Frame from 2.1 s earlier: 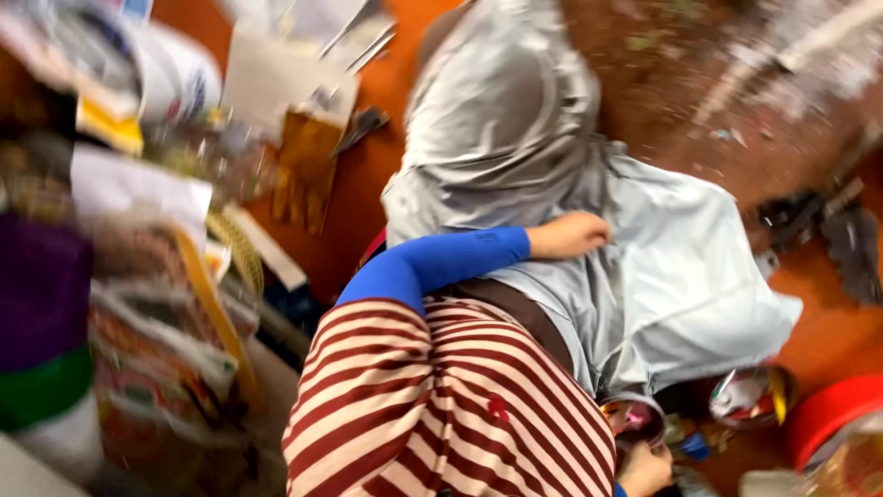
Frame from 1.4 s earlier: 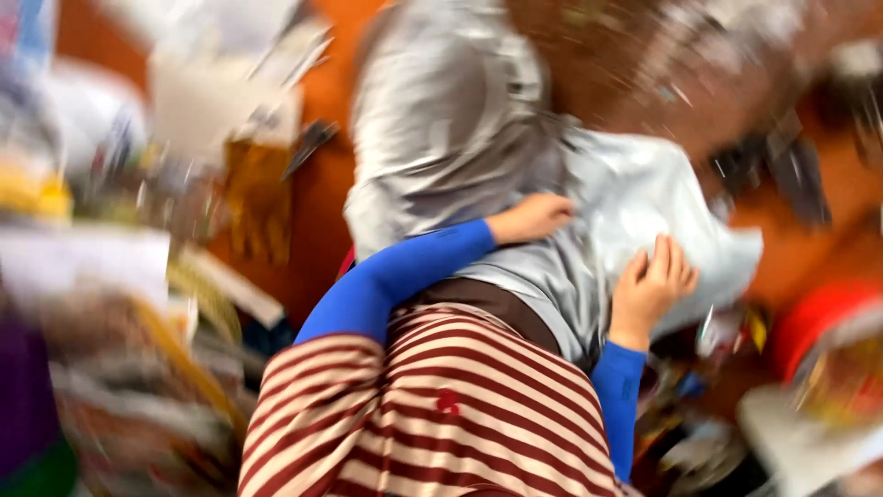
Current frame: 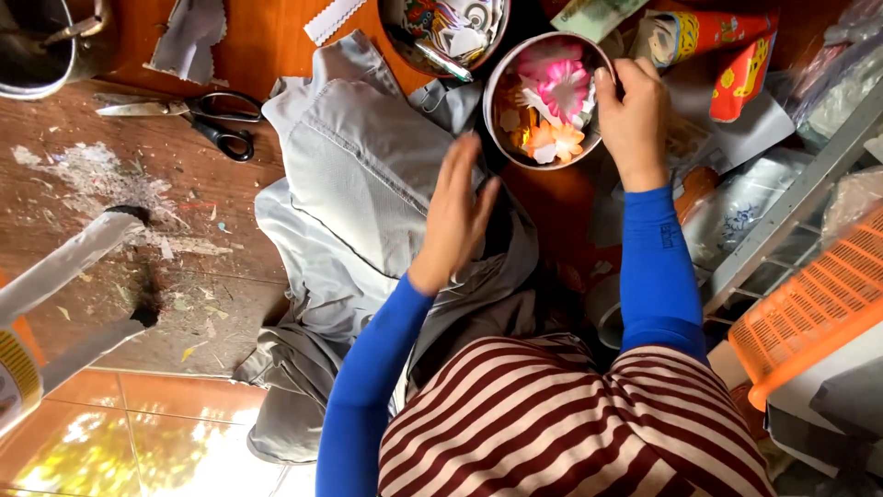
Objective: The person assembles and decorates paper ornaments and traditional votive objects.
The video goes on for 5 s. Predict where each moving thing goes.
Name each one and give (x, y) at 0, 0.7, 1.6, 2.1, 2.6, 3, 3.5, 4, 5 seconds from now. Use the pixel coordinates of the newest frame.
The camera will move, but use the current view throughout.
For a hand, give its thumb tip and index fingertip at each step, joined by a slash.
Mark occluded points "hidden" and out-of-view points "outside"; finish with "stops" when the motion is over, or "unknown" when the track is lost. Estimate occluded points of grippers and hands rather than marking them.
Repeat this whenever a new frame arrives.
round metal tin: (549, 101) (520, 94) (516, 99) (513, 102) (522, 125) (516, 112) (508, 103) (516, 104) (519, 98)
bunch of pink and orange paper flowers: (552, 99) (521, 96) (562, 91) (553, 82) (551, 89) (548, 82) (566, 94) (601, 90) (580, 103)
left hand: (495, 183)/(476, 135) (488, 158)/(455, 97) (490, 158)/(446, 101) (487, 162)/(446, 103) (484, 143)/(453, 107) (489, 131)/(456, 101) (477, 140)/(461, 95) (478, 140)/(473, 111) (471, 141)/(470, 121)
right hand: (600, 73)/(607, 72) (539, 117)/(554, 90) (553, 94)/(560, 55) (563, 98)/(561, 69) (555, 90)/(563, 75) (550, 92)/(554, 75) (570, 87)/(569, 73) (602, 137)/(606, 102) (536, 120)/(544, 99)

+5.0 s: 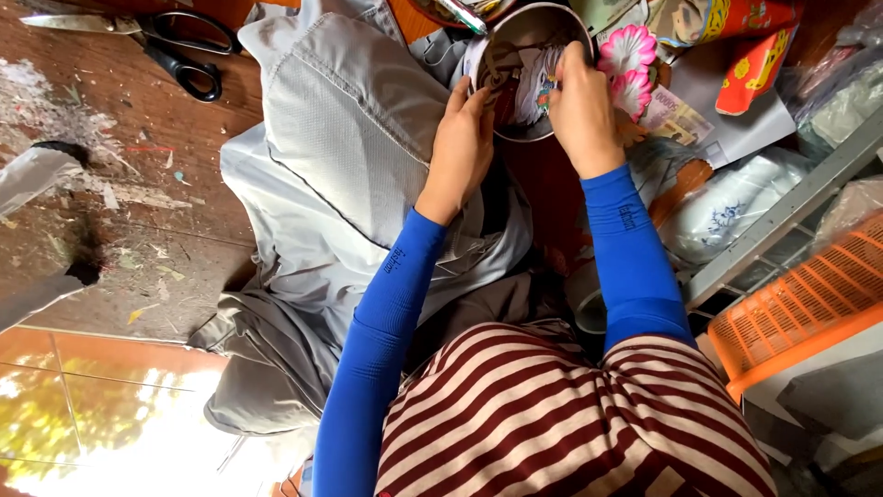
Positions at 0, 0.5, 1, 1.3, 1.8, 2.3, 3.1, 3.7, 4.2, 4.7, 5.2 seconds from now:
paper eye cutout: hidden hidden hidden hidden hidden (465, 95) (72, 486) outside hidden hidden hidden
paper eye cutout: hidden hidden hidden hidden hidden hidden (109, 484) (74, 492) outside hidden hidden
left hand: (485, 109)/(485, 86) (487, 112)/(485, 89) (498, 111)/(497, 81) (493, 111)/(493, 96) (493, 114)/(493, 97) (477, 112)/(464, 79) (106, 494)/(83, 494) outside unknown
right hand: (553, 92)/(565, 69) (519, 69)/(535, 56) (518, 83)/(514, 84) (544, 73)/(550, 65) (556, 83)/(560, 82) (521, 104)/(525, 103) (109, 485)/(102, 488) outside outside unknown

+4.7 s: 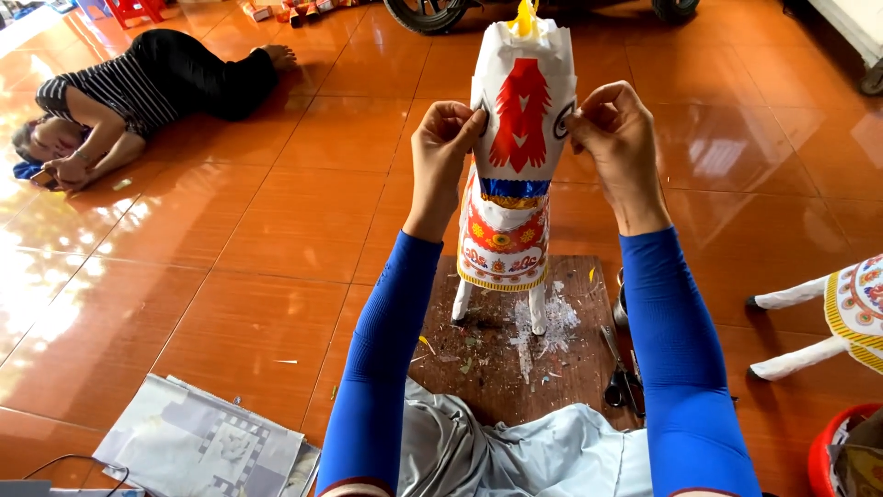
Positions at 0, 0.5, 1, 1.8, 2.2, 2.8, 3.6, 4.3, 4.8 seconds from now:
paper eye cutout: (481, 117) (493, 101) (485, 120) (476, 120) (468, 129) (452, 140) (438, 155) hidden hidden
paper eye cutout: (564, 121) (576, 103) (559, 123) (530, 131) stops
left hand: (478, 113)/(471, 115) (478, 116)/(480, 98) (481, 171)/(490, 119) (455, 160)/(478, 129) (452, 149)/(468, 123) (428, 169)/(447, 143) (414, 158)/(434, 143) (390, 338)/(391, 323) (419, 439)/(424, 425)
right hand: (567, 116)/(580, 110) (586, 103)/(590, 102) (554, 130)/(559, 107) (568, 135)/(555, 115) (561, 140)/(545, 123) (547, 162)/(534, 146) (522, 174)/(507, 155) (541, 404)/(543, 414) (716, 409)/(714, 406)

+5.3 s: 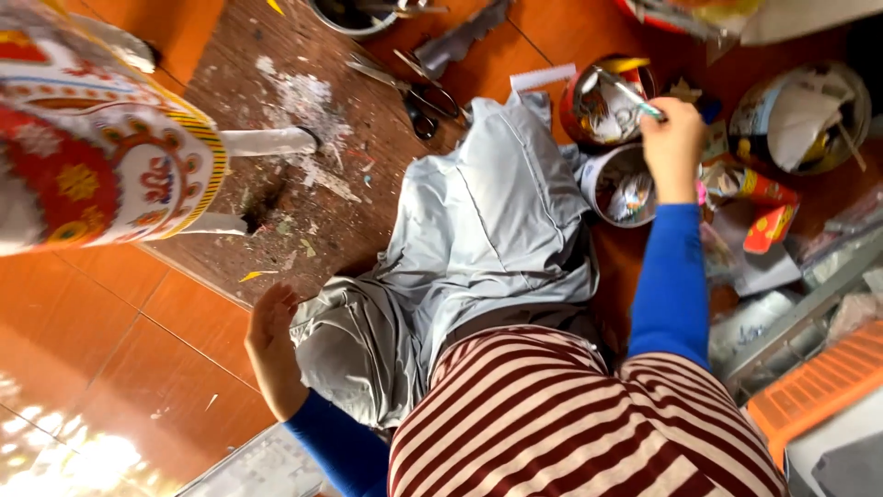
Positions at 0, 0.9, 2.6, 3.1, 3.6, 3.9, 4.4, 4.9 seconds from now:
silver and teal pen: (633, 97) hidden hidden hidden hidden (220, 146) (641, 176) (624, 197)
decorated paper horse: (103, 159) (79, 120) (112, 150) (127, 149) (102, 149) (100, 205) (271, 239) (271, 239)
left hand: (281, 303)/(278, 285) outside outside (11, 218)/outside outside outside (350, 344)/(360, 331) (374, 321)/(380, 309)

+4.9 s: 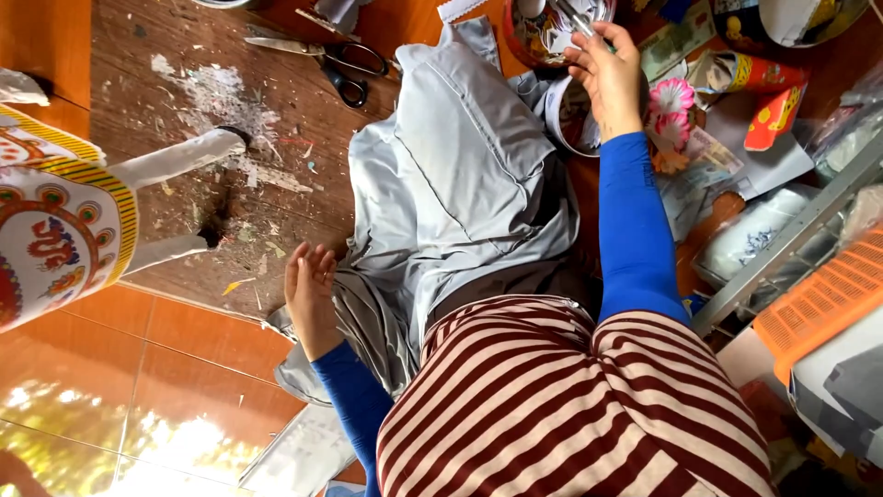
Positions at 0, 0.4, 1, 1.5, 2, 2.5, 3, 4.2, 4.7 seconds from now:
silver and teal pen: (577, 21) (561, 30) hidden hidden hidden hidden hidden hidden hidden
left hand: (300, 262)/(305, 244) (303, 259)/(308, 243) (311, 261)/(317, 246) (316, 258)/(321, 243) (302, 287)/(301, 276) (305, 399)/(273, 410) (400, 418)/(388, 428) (440, 419)/(440, 421) (439, 421)/(436, 427)
right hand: (597, 34)/(592, 22) (590, 39)/(581, 31) (553, 58)/(550, 48) (447, 120)/(447, 120) (435, 121)/(443, 119) (374, 361)/(371, 356) (541, 403)/(522, 407) (554, 357)/(542, 361) (550, 353)/(540, 357)

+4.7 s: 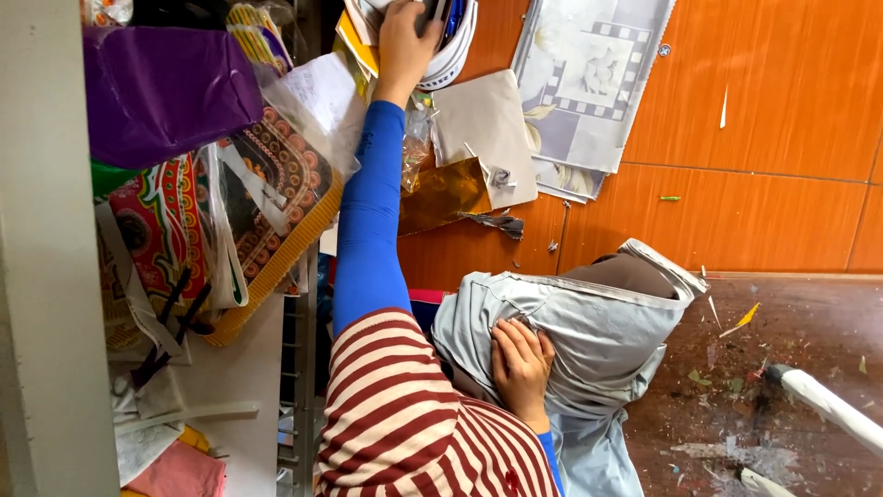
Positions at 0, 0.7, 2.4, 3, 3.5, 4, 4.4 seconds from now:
white plastic tub of paper and foil sheets: (418, 34) (413, 42) outside outside outside outside outside
left hand: (422, 18)/(420, 8) (427, 22)/(418, 20) outside outside outside outside (825, 311)/(865, 326)
right hand: (495, 343)/(495, 330) (495, 348)/(494, 334) (500, 335)/(500, 321) (504, 315)/(503, 301) (577, 255)/(580, 235) (770, 362)/(788, 350) outside

